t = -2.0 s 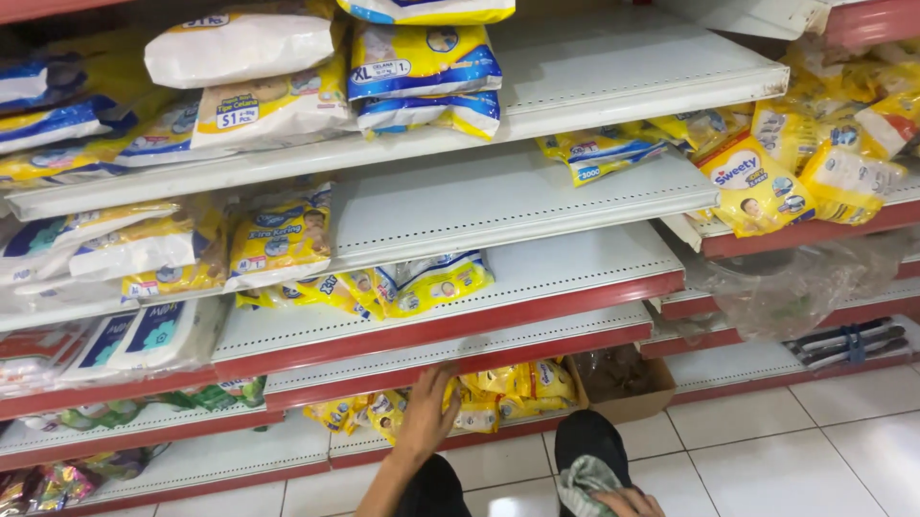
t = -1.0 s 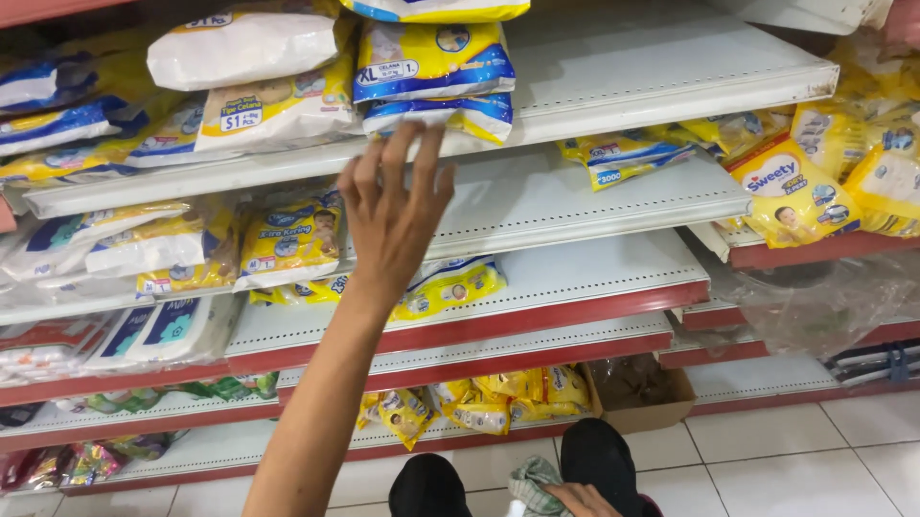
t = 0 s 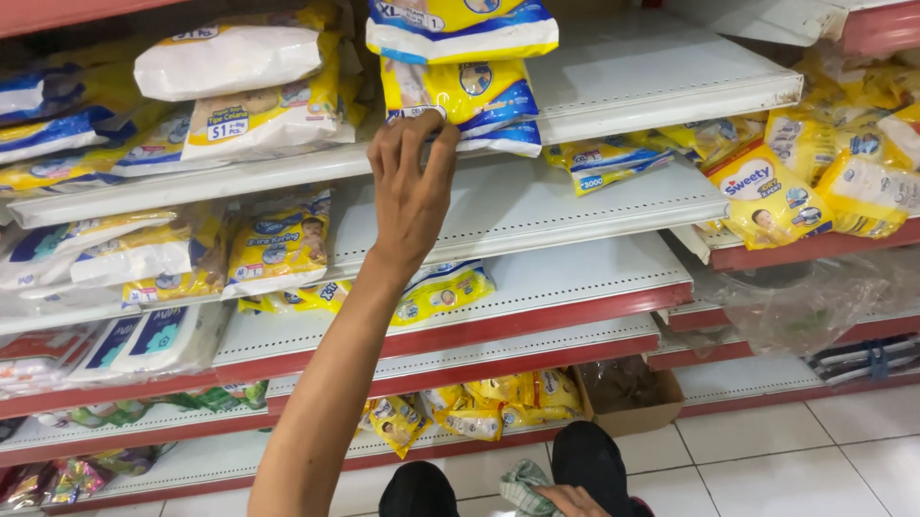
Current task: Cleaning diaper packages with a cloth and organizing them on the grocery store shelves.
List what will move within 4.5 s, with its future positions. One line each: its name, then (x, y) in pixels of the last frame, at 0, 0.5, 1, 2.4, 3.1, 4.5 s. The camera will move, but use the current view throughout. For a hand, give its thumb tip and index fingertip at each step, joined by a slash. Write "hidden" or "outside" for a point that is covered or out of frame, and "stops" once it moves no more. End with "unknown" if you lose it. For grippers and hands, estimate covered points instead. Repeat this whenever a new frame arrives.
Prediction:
green checkered cloth: (528, 490) (601, 369) (558, 413) (684, 62) (634, 47) (634, 47)
stack of yellow MamyPoko XL diaper packs: (463, 79) (467, 80) (470, 65) (465, 76) (475, 71) (502, 277)
left hand: (448, 155)/(453, 129) (463, 148)/(360, 94) (474, 112)/(410, 41) (450, 156)/(422, 80) (442, 151)/(429, 77) (473, 387)/(451, 347)
right hand: (547, 507)/(539, 480) (619, 387)/(623, 356) (580, 427)/(573, 398) (699, 110)/(744, 39) outside (531, 359)/(556, 333)

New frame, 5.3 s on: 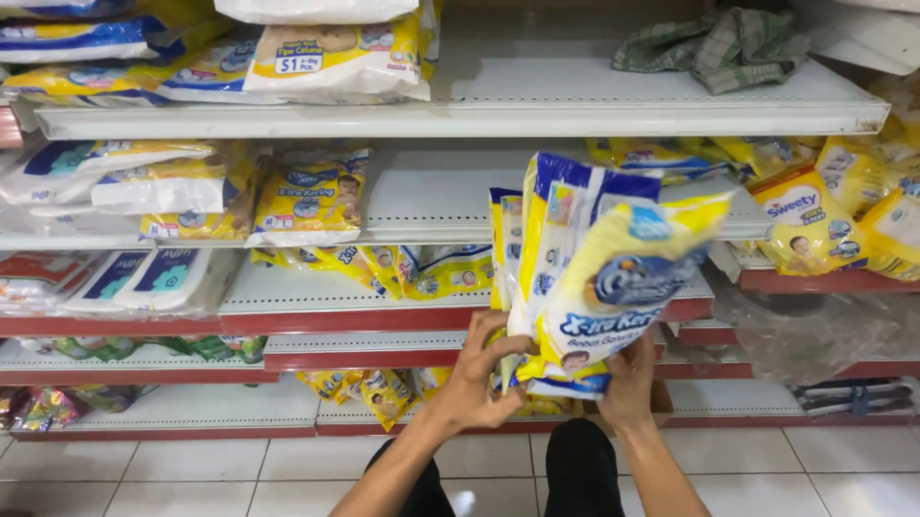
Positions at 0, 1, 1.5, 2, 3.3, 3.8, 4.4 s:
stack of yellow MamyPoko XL diaper packs: (597, 280) (547, 434) (585, 435) (555, 463) (538, 462) (548, 450) (544, 447)
left hand: (522, 394)/(532, 352) outside outside (453, 442)/(496, 438) (502, 458)/(477, 430) (506, 460)/(480, 425) (499, 457)/(492, 436)

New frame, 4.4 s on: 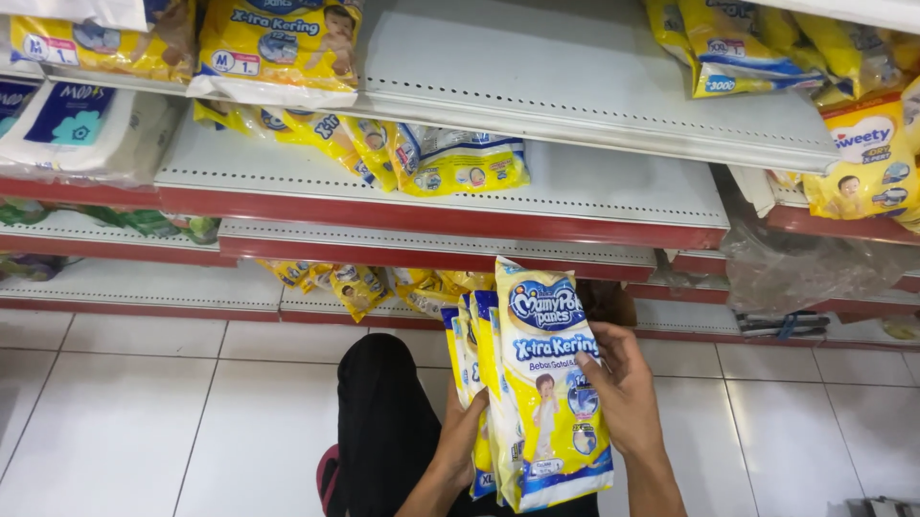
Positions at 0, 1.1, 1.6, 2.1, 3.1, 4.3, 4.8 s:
stack of yellow MamyPoko XL diaper packs: (540, 385) (540, 395) (537, 396) (530, 392) (534, 170) (534, 83) (533, 84)
left hand: (488, 389)/(478, 363) (490, 383)/(483, 359) (486, 382)/(487, 364) (494, 382)/(486, 353) (455, 152)/(509, 141) (464, 118)/(516, 103) (440, 150)/(458, 126)
right hand: (576, 357)/(586, 328) (579, 345)/(584, 321) (566, 345)/(599, 297) (490, 408)/(514, 316) (510, 232)/(523, 111) (645, 177)/(689, 63) (580, 116)/(629, 66)

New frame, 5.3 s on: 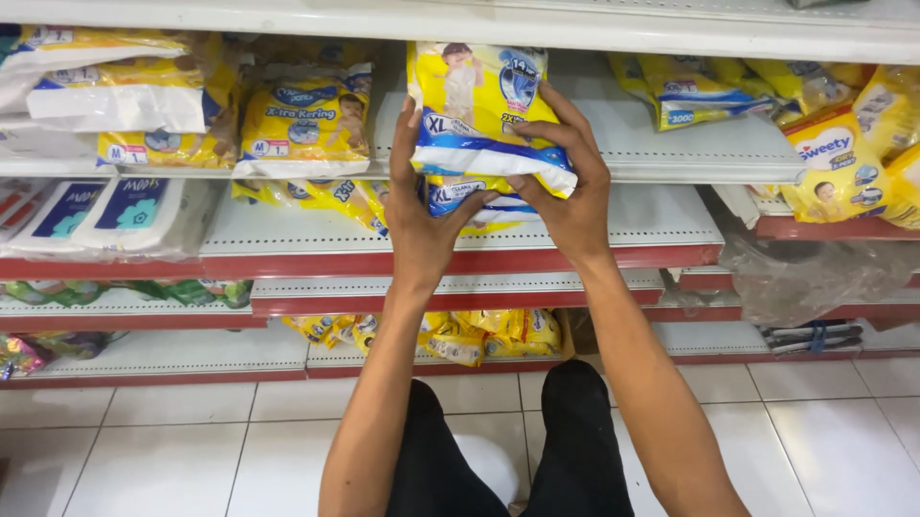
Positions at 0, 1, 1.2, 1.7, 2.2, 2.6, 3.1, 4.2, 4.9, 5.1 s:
stack of yellow MamyPoko XL diaper packs: (486, 132) (460, 105) (467, 108) (468, 106) (472, 118) stops
strip of linked yellow MamyPoko XXL diaper packs: (693, 92) (693, 92) (693, 92) (693, 92) (693, 92) (693, 92) (697, 121) (529, 364) (569, 348) (601, 332)
left hand: (498, 194)/(410, 110) (442, 129)/(393, 75) (430, 123)/(396, 65) (406, 96)/(405, 55) (436, 179)/(400, 126) (529, 336)/(524, 305) (571, 418)/(575, 406) (522, 380)/(512, 358) (565, 399)/(536, 325) (588, 409)/(525, 328)
right hand: (505, 174)/(522, 126) (533, 75)/(516, 57) (560, 92)/(553, 57) (543, 80)/(529, 55) (620, 155)/(643, 119) (698, 156)/(742, 78) (729, 151)/(744, 124) (577, 453)/(580, 436) (570, 390)/(580, 357) (630, 334)/(620, 313)

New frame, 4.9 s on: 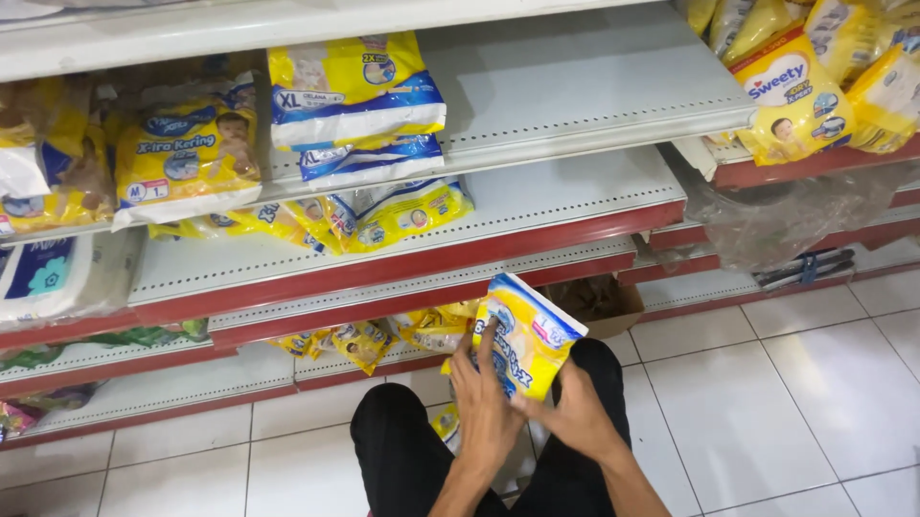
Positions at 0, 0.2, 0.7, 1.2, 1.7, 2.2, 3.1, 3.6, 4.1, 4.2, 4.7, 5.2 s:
strip of linked yellow MamyPoko XXL diaper packs: (520, 342) (550, 321) (572, 330) (680, 247) (539, 377) (495, 384) (578, 379) (523, 373) (255, 371) (275, 376) (450, 375) (492, 370)
left hand: (525, 394)/(482, 323) (545, 405)/(468, 329) (475, 378)/(491, 373) (499, 406)/(510, 415) (486, 347)/(505, 382) (491, 348)/(495, 352) (420, 385)/(465, 352) (370, 370)/(374, 342) (242, 341)/(222, 309) (283, 347)/(267, 316) (452, 395)/(452, 372) (492, 405)/(491, 388)
right hand: (527, 385)/(537, 347) (583, 319)/(573, 296) (663, 258)/(637, 229) (847, 201)/(840, 159) (618, 325)/(650, 291) (534, 367)/(536, 344) (720, 368)/(710, 371) (647, 326)/(647, 335) (521, 388)/(511, 363) (524, 398)/(510, 381) (577, 258)/(571, 229) outside

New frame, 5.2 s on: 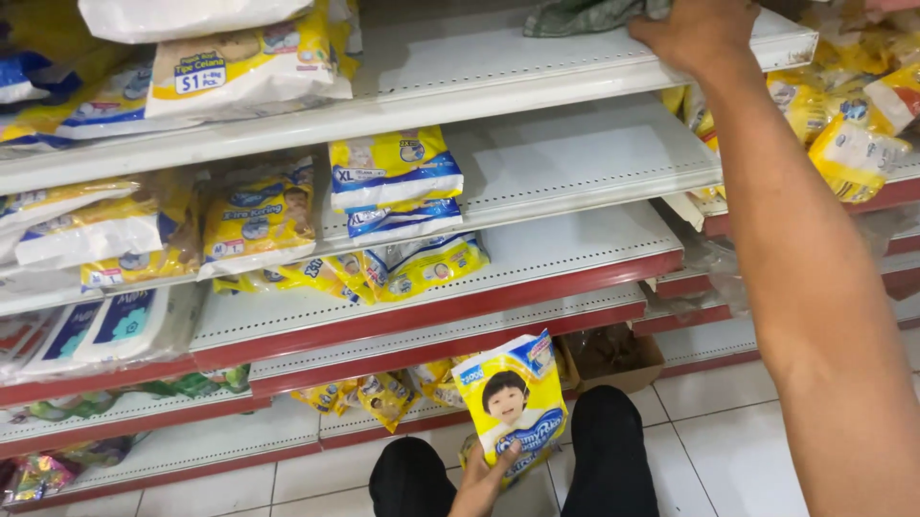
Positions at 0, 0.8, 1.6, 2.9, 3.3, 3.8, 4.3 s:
green checkered cloth: (597, 16) (529, 409) (492, 454) (512, 409) (476, 423) (538, 358) (492, 397)
strip of linked yellow MamyPoko XXL diaper packs: (512, 406) (498, 370) (511, 393) (496, 445) (497, 457) (498, 418) (488, 416)
left hand: (514, 444)/(513, 429) (494, 412)/(501, 393) (480, 417)/(508, 416) (481, 438)/(501, 431) (477, 442)/(485, 419) (460, 409)/(488, 396) (472, 412)/(500, 400)
right hand: (634, 24)/(669, 4) (551, 419)/(556, 400) (486, 472)/(483, 418) (518, 391)/(508, 359) (474, 426)/(469, 393) (534, 380)/(541, 332) (472, 432)/(480, 378)

